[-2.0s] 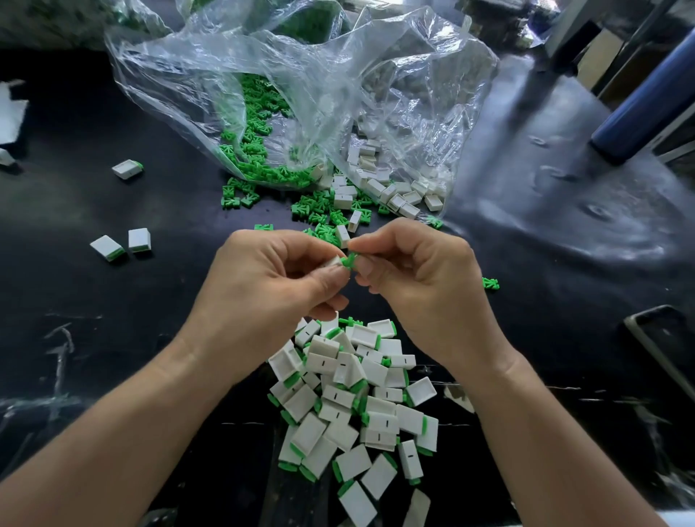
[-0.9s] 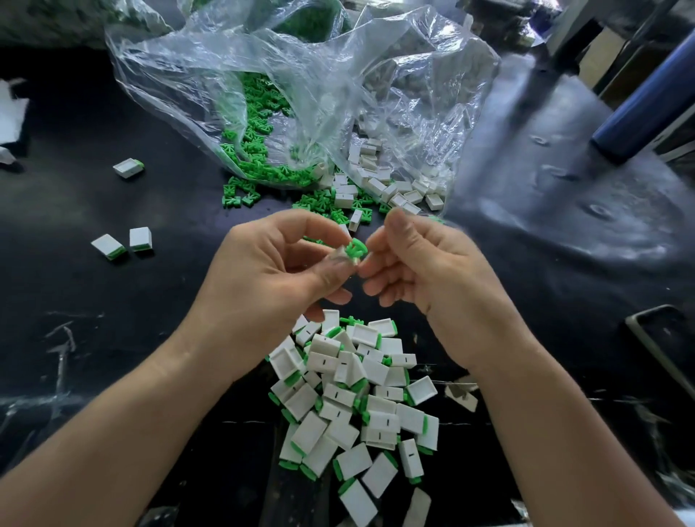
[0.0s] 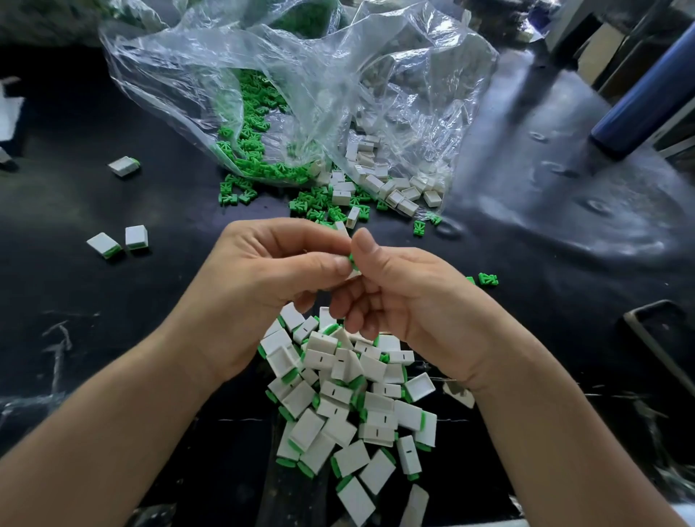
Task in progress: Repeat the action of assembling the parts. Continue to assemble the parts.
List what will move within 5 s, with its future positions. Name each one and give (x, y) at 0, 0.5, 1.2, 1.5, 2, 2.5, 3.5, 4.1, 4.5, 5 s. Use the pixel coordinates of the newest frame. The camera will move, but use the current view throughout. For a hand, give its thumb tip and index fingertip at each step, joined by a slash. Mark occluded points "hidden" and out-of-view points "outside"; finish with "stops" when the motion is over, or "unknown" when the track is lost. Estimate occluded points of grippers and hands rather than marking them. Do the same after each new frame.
white plastic housing: (353, 274) hidden hidden hidden hidden (347, 279) hidden (348, 275) (347, 312) (257, 439)
green plastic clip: (352, 262) (359, 264) (370, 266) (363, 260) (352, 250) (349, 263) hidden (346, 260) (364, 305) (311, 358)
left hand: (352, 270)/(377, 254) (346, 275)/(368, 262) (380, 298)/(382, 257) (363, 277)/(370, 273) (371, 276)/(366, 257) (343, 267)/(363, 265) (346, 281)/(361, 285) (344, 271)/(364, 275) (362, 297)/(369, 302) (388, 301)/(392, 315)
right hand: (354, 237)/(324, 290) (344, 249)/(323, 302) (362, 217)/(308, 313) (349, 213)/(278, 285) (351, 230)/(301, 288) (352, 250)/(310, 313) (334, 237)/(325, 305) (355, 225)/(327, 309) (357, 242)/(374, 277) (326, 251)/(321, 218)

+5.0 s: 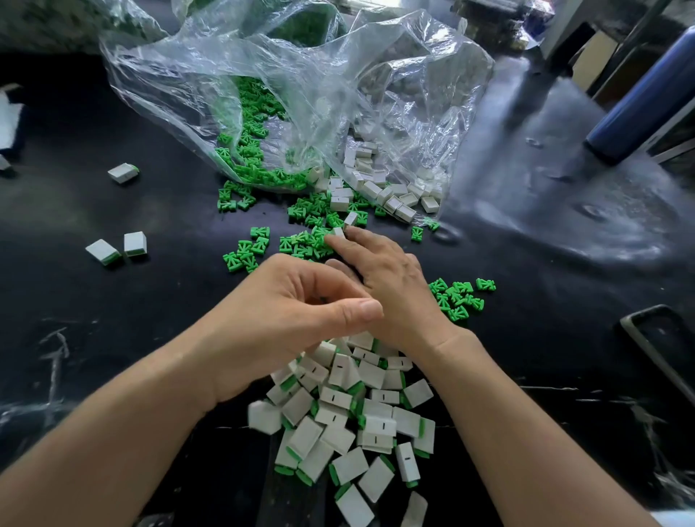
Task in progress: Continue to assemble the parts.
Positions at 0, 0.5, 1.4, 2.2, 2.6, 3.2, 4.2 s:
green plastic clip: (309, 365) (246, 429) stops
white plastic housing: (338, 234) (319, 248) (310, 247) (332, 265) (334, 266) (333, 265) (348, 261)
green plastic clip: hidden hidden (340, 273) (362, 240) (346, 256) (344, 261) (351, 255)
left hand: (386, 309)/(390, 321) (311, 236)/(319, 233) (322, 250)/(318, 236) (348, 275)/(345, 263) (352, 278)/(348, 258) (350, 274)/(344, 270) (358, 270)/(370, 260)
right hand: (324, 257)/(319, 224) (324, 252)/(311, 244) (340, 266)/(338, 259) (363, 237)/(346, 234) (349, 252)/(337, 247) (344, 258)/(339, 253) (341, 247)/(337, 245)

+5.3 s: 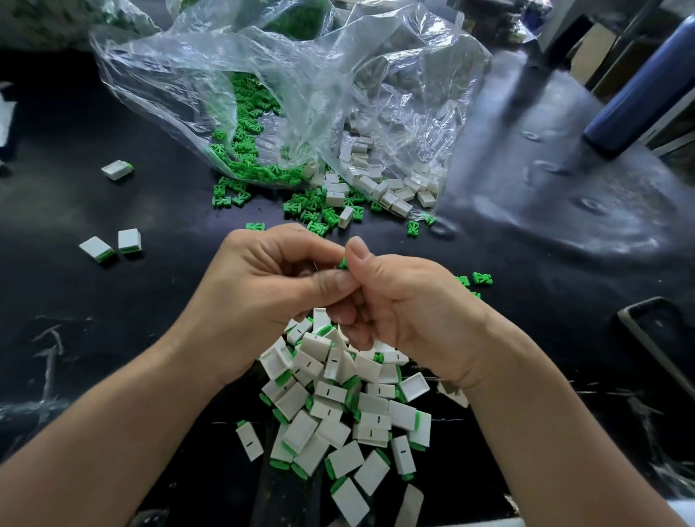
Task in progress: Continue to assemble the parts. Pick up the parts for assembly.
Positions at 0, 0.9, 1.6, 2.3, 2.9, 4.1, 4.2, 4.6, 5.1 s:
white plastic housing: hidden (345, 280) (339, 281) (334, 282) (334, 295) (317, 346) stops
white plastic housing: (345, 217) (345, 217) (345, 217) (345, 217) (345, 217) (346, 213) (344, 216) (334, 229) (317, 250)
left hand: (372, 290)/(370, 268) (339, 271)/(379, 264) (338, 285)/(371, 269) (335, 284)/(364, 275) (299, 245)/(330, 241) (324, 269)/(342, 255) (319, 268)/(338, 255) (313, 264)/(324, 230) (323, 248)/(324, 247)
right hand: (345, 249)/(296, 302) (342, 242)/(311, 306) (324, 247)/(276, 249) (321, 245)/(277, 258) (313, 316)/(317, 307) (334, 250)/(327, 203) (342, 245)/(334, 209) (346, 250)/(348, 241) (326, 251)/(317, 237)

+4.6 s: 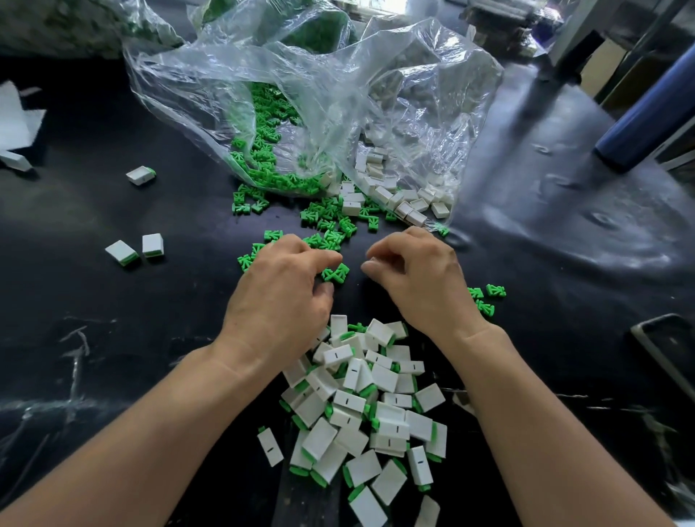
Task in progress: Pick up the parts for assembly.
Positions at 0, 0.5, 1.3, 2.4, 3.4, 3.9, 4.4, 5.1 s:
white plastic housing: (352, 239) (338, 260) (346, 266) (345, 276) hidden hidden hidden hidden
green plastic clip: (340, 273) (340, 273) (364, 259) (358, 270) (363, 268) hidden hidden hidden
left hand: (330, 272)/(341, 239) (342, 258)/(344, 257) (359, 274)/(360, 265) (366, 283)/(369, 276) (393, 288)/(383, 265) (384, 292)/(393, 282) (380, 292)/(391, 277) (384, 301)/(386, 281)
right hand: (361, 259)/(364, 250) (344, 260)/(335, 246) (365, 253)/(364, 248) (353, 271)/(351, 266) (365, 247)/(329, 307) (358, 247)/(326, 321) (362, 262)/(328, 311) (346, 261)/(308, 303)

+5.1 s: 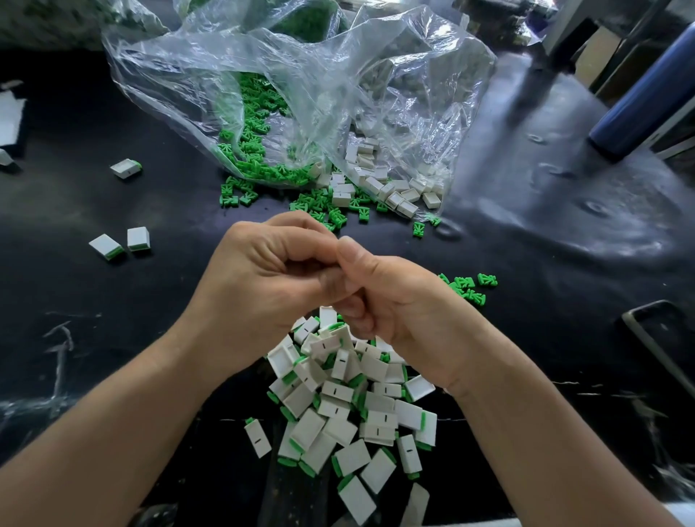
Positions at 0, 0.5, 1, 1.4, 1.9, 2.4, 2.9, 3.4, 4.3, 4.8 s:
white plastic housing: hidden hidden hidden hidden (352, 275) (346, 283) (341, 286) (338, 285) (364, 394) (364, 394)
bunch of green clips: hidden hidden hidden hidden hidden hidden hidden hidden (247, 246) (273, 253)
left hand: (370, 289)/(372, 269) (381, 314)/(378, 272) (378, 291)/(380, 257) (389, 291)/(378, 260) (370, 292)/(374, 265) (343, 279)/(375, 271) (341, 291)/(367, 277) (351, 298)/(375, 278) (390, 301)/(384, 320) (321, 247)/(324, 252)
right hand: (331, 250)/(296, 293) (331, 262)/(373, 308) (347, 239)/(305, 318) (341, 237)/(300, 295) (353, 237)/(309, 284) (349, 254)/(311, 305) (331, 264)/(314, 295) (328, 257)/(305, 303) (376, 253)/(387, 268) (445, 258)/(462, 232)

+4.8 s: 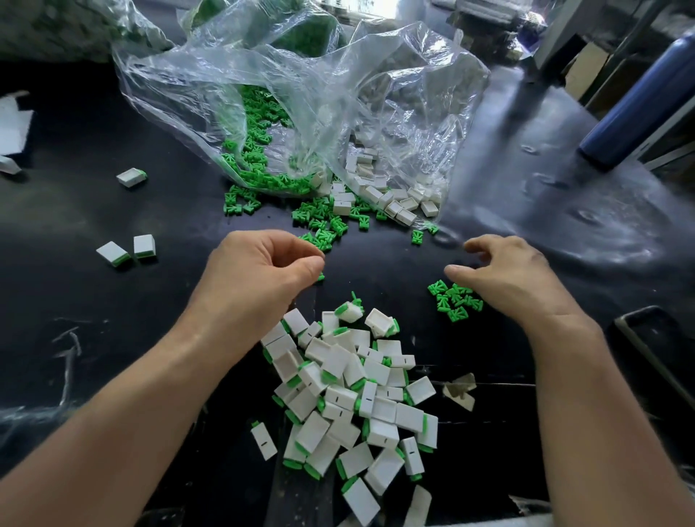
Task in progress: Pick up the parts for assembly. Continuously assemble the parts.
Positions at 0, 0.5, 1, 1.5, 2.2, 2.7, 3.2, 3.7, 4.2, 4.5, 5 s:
white plastic housing: hidden hidden hidden hidden hidden (397, 252) (371, 254) (360, 257) (348, 260) (339, 262) (344, 269)
green plastic clip: hidden hidden hidden hidden hidden hidden (350, 270) (350, 268) (352, 262) (365, 249) (360, 265)
bunch of green clips: (455, 300) (401, 273) (383, 267) hidden hidden hidden hidden hidden hidden hidden hidden
bunch of green clips: (279, 260) (292, 264) (306, 262) (315, 265) (323, 269) (323, 269) hidden hidden hidden hidden hidden
bunch of white housings: (400, 209) (400, 209) (400, 209) (372, 190) (375, 250) (356, 252) (356, 252) hidden hidden hidden hidden
left hand: (324, 255)/(327, 260) (286, 265)/(304, 238) (310, 262)/(312, 212) (316, 267)/(323, 233) (298, 268)/(309, 244) (309, 259)/(312, 249) (347, 278)/(351, 269) (351, 279)/(354, 264) (351, 265)/(355, 264) (350, 283)/(346, 251) (362, 288)/(367, 269)
right hand: (443, 265)/(459, 240) (398, 268)/(400, 250) (370, 267)/(381, 243) (389, 202)/(361, 157) (403, 247)/(369, 230) (389, 248)/(388, 212) (369, 256)/(370, 235) (348, 262)/(335, 242) (346, 271)/(344, 250) (358, 259)/(362, 245) (354, 257)/(351, 240)

